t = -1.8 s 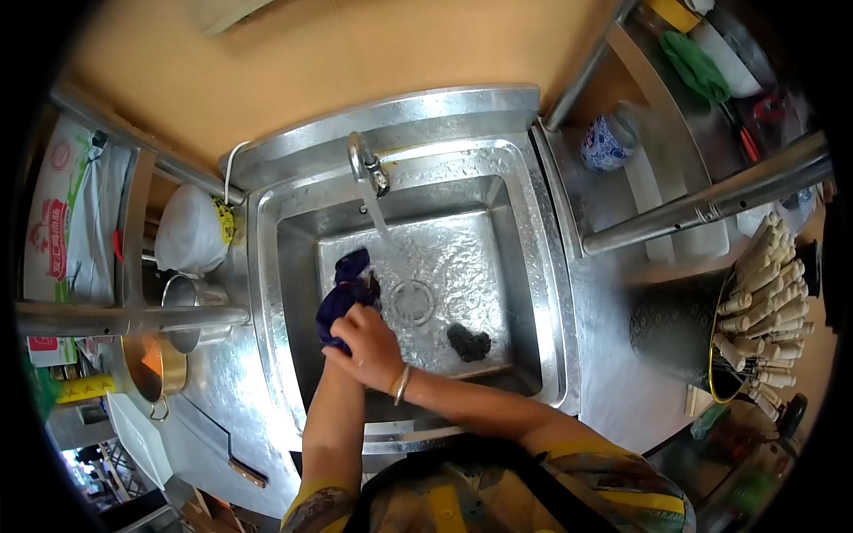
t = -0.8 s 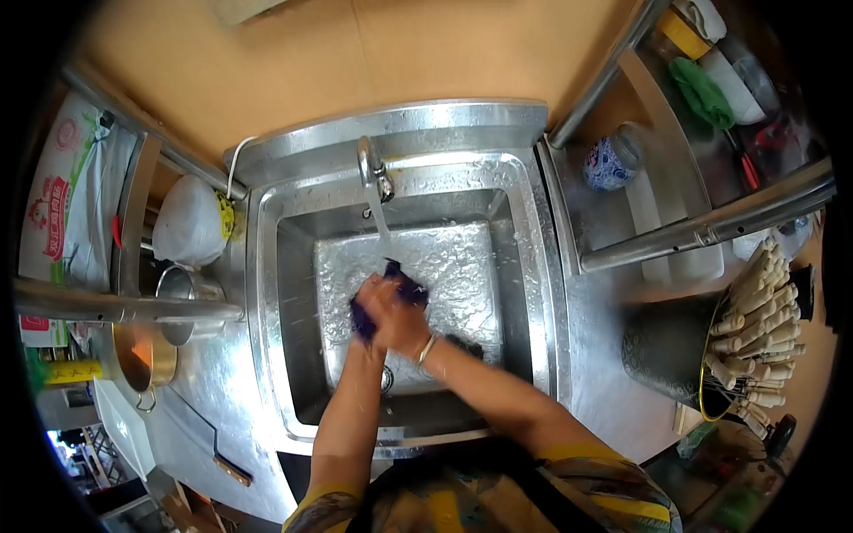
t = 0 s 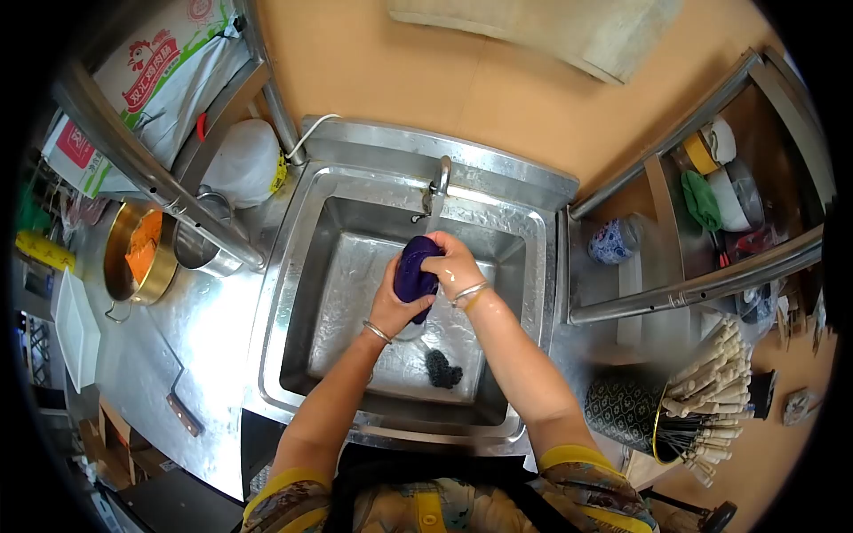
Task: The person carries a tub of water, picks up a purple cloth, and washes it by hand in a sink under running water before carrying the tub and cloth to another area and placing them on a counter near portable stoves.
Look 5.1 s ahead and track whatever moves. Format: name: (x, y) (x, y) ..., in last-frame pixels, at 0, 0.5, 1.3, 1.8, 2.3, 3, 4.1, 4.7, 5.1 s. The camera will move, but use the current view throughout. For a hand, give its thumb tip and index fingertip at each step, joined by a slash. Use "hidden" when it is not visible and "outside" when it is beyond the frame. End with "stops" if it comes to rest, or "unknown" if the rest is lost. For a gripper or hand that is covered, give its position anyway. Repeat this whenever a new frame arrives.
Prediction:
purple cloth: (416, 270) (369, 299) (406, 318) (424, 329) (397, 374) (420, 374) (417, 347) (399, 356) (412, 325)
left hand: (433, 298)/(409, 254) (362, 282)/(386, 274) (372, 308)/(422, 324) (430, 362)/(410, 296) (417, 406)/(424, 367) (393, 364)/(407, 343) (397, 350)/(442, 333) (404, 381)/(413, 333) (392, 315)/(407, 302)
right hand: (418, 263)/(415, 244) (430, 225)/(416, 209) (383, 298)/(397, 278) (424, 283)/(433, 277) (416, 365)/(411, 357) (405, 379)/(399, 366) (416, 378)/(408, 358) (423, 348)/(422, 340) (400, 359)/(406, 340)

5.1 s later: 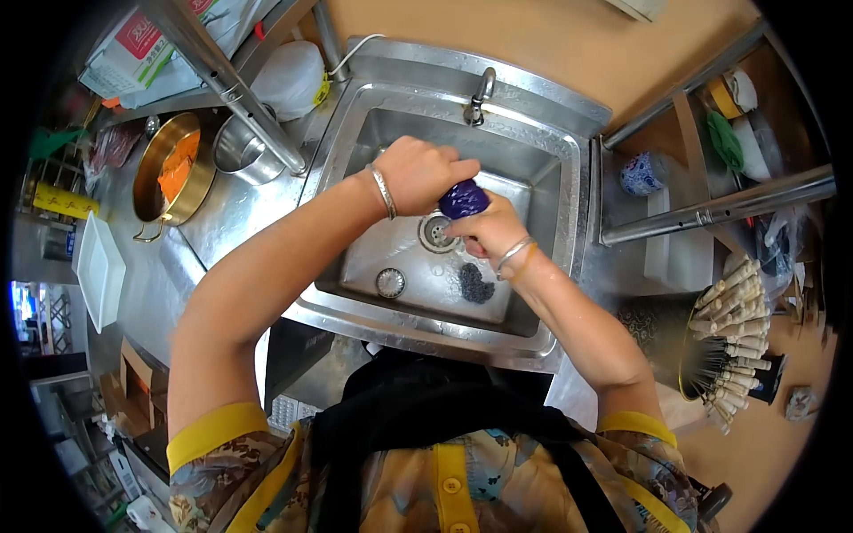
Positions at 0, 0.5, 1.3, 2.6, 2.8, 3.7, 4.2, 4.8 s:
purple cloth: (462, 199) (475, 165) (360, 251) (228, 302) (163, 395) (121, 445) (80, 369) (65, 337)
clear jar with blue patterned label: (644, 173) (644, 173) (661, 157) (235, 268) (122, 435) (105, 430) (72, 344) (69, 312)
left hand: (444, 189)/(460, 174) (457, 149)/(464, 129) (377, 268)/(368, 256) (231, 324)/(249, 276) (165, 408)/(156, 359) (117, 447)/(115, 419) (75, 366)/(83, 347) (60, 330)/(72, 320)
right hand: (449, 231)/(455, 216) (466, 201)/(469, 176) (657, 143)/(668, 166) (283, 257)/(246, 180) (148, 427)/(102, 388) (110, 446)/(93, 411) (69, 355)/(67, 328) (64, 314)/(71, 298)

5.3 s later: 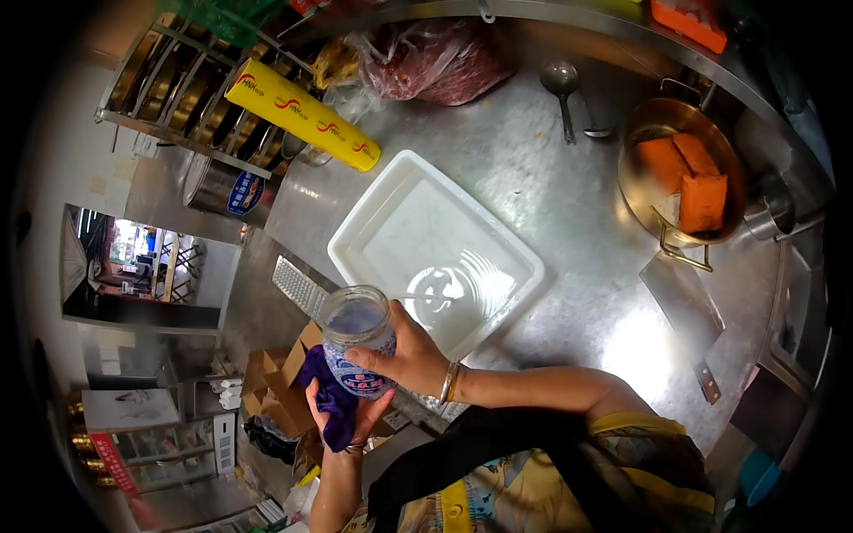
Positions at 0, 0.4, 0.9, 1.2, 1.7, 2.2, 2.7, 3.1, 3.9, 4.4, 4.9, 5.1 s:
purple cloth: (329, 394) (354, 400) (434, 388) (606, 474) hidden hidden (786, 400) (770, 418) (755, 439) (658, 507) (487, 450) (412, 331)
clear jar with blue patterned label: (357, 340) (297, 349) (442, 455) outside hidden hidden hidden hidden hidden hidden hidden hidden
left hand: (312, 381)/(350, 354) (310, 375)/(337, 337) (454, 397)/(511, 361) (678, 490)/(706, 461) unknown
right hand: (354, 357)/(367, 307) (300, 419)/(269, 324) outside unknown

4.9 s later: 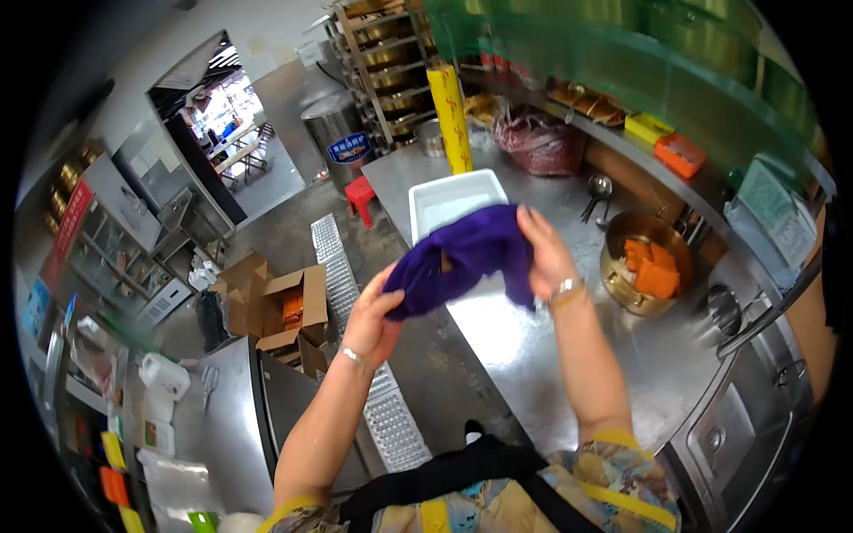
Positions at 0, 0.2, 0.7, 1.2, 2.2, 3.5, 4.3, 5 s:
purple cloth: (462, 256) (459, 201) (453, 217) (458, 222) (340, 157) (249, 139) (239, 130) (250, 128)
white plastic tub: (457, 203) (457, 203) (457, 203) (452, 215) (338, 156) (246, 137) (237, 129) (249, 126)
left hand: (402, 292)/(406, 264) (385, 245)/(391, 232) (359, 231)/(366, 229) (440, 187)/(446, 180) (311, 157)/(312, 155) (237, 150)/(236, 149) (228, 141)/(228, 141) (241, 136)/(241, 136)
right hand: (523, 210)/(502, 209) (480, 154)/(469, 156) (455, 263)/(460, 255) (480, 269)/(497, 266) (383, 153)/(387, 148) (269, 129)/(268, 128) (253, 123)/(253, 123) (262, 120)/(262, 120)

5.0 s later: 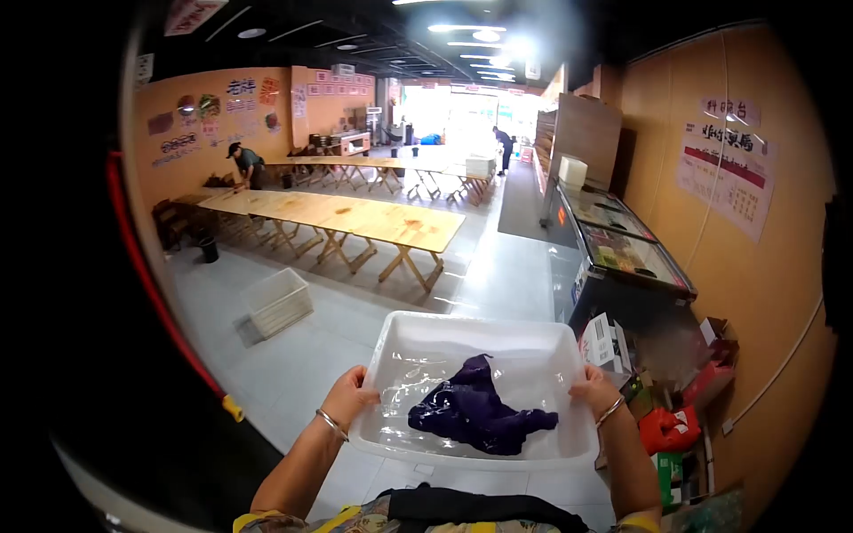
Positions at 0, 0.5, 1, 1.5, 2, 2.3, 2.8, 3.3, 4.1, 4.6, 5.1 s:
purple cloth: (476, 410) (496, 279) (507, 221) (517, 191) (519, 177) (519, 168) (519, 161) (521, 155) (523, 150) stops
white plastic tub: (476, 392) (498, 274) (509, 218) (519, 189) (522, 176) (522, 167) (521, 160) (522, 154) (524, 149) stops
left hand: (377, 400)/(376, 385) (453, 271)/(452, 267) (481, 214)/(480, 211) (495, 185)/(495, 183) (501, 171)/(502, 170) (505, 164)/(505, 164) (507, 158)/(507, 157) (511, 153)/(511, 152) (516, 148)/(515, 147) (519, 144)/(518, 144) (522, 142)/(521, 141)
right hand: (572, 387)/(568, 377) (543, 281)/(542, 277) (539, 226)/(539, 224) (537, 192)/(538, 192) (536, 177)/(537, 178) (534, 170)/(534, 169) (533, 162)/(533, 162) (533, 156)/(533, 156) (534, 151)/(534, 150) stops

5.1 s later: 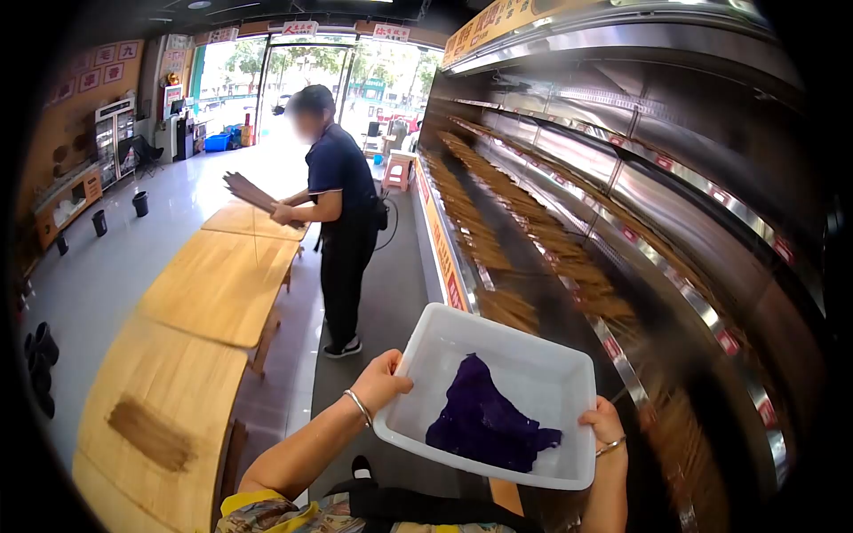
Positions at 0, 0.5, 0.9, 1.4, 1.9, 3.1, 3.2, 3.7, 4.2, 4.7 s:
purple cloth: (485, 421) (456, 248) (429, 188) (400, 160) (368, 144) (278, 131) (271, 131) (230, 132) (188, 136) (147, 149)
white plastic tub: (488, 397) (457, 237) (431, 182) (402, 155) (370, 140) (276, 127) (270, 128) (229, 129) (186, 134) (145, 147)
left hand: (410, 385)/(406, 373) (417, 226)/(415, 223) (404, 176)/(401, 173) (382, 153)/(380, 152) (355, 137)/(353, 137) (272, 126)/(269, 127) (265, 127)/(263, 128) (227, 130)/(225, 131) (184, 138)/(183, 138) (144, 149)/(142, 149)
right hand: (582, 417)/(580, 401) (516, 258)/(514, 250) (473, 192)/(472, 188) (433, 160)/(431, 158) (396, 139)/(394, 139) (288, 124)/(286, 124) (280, 124)/(278, 124) (236, 125)/(234, 125) (194, 130)/(191, 130) (152, 142)/(150, 143)

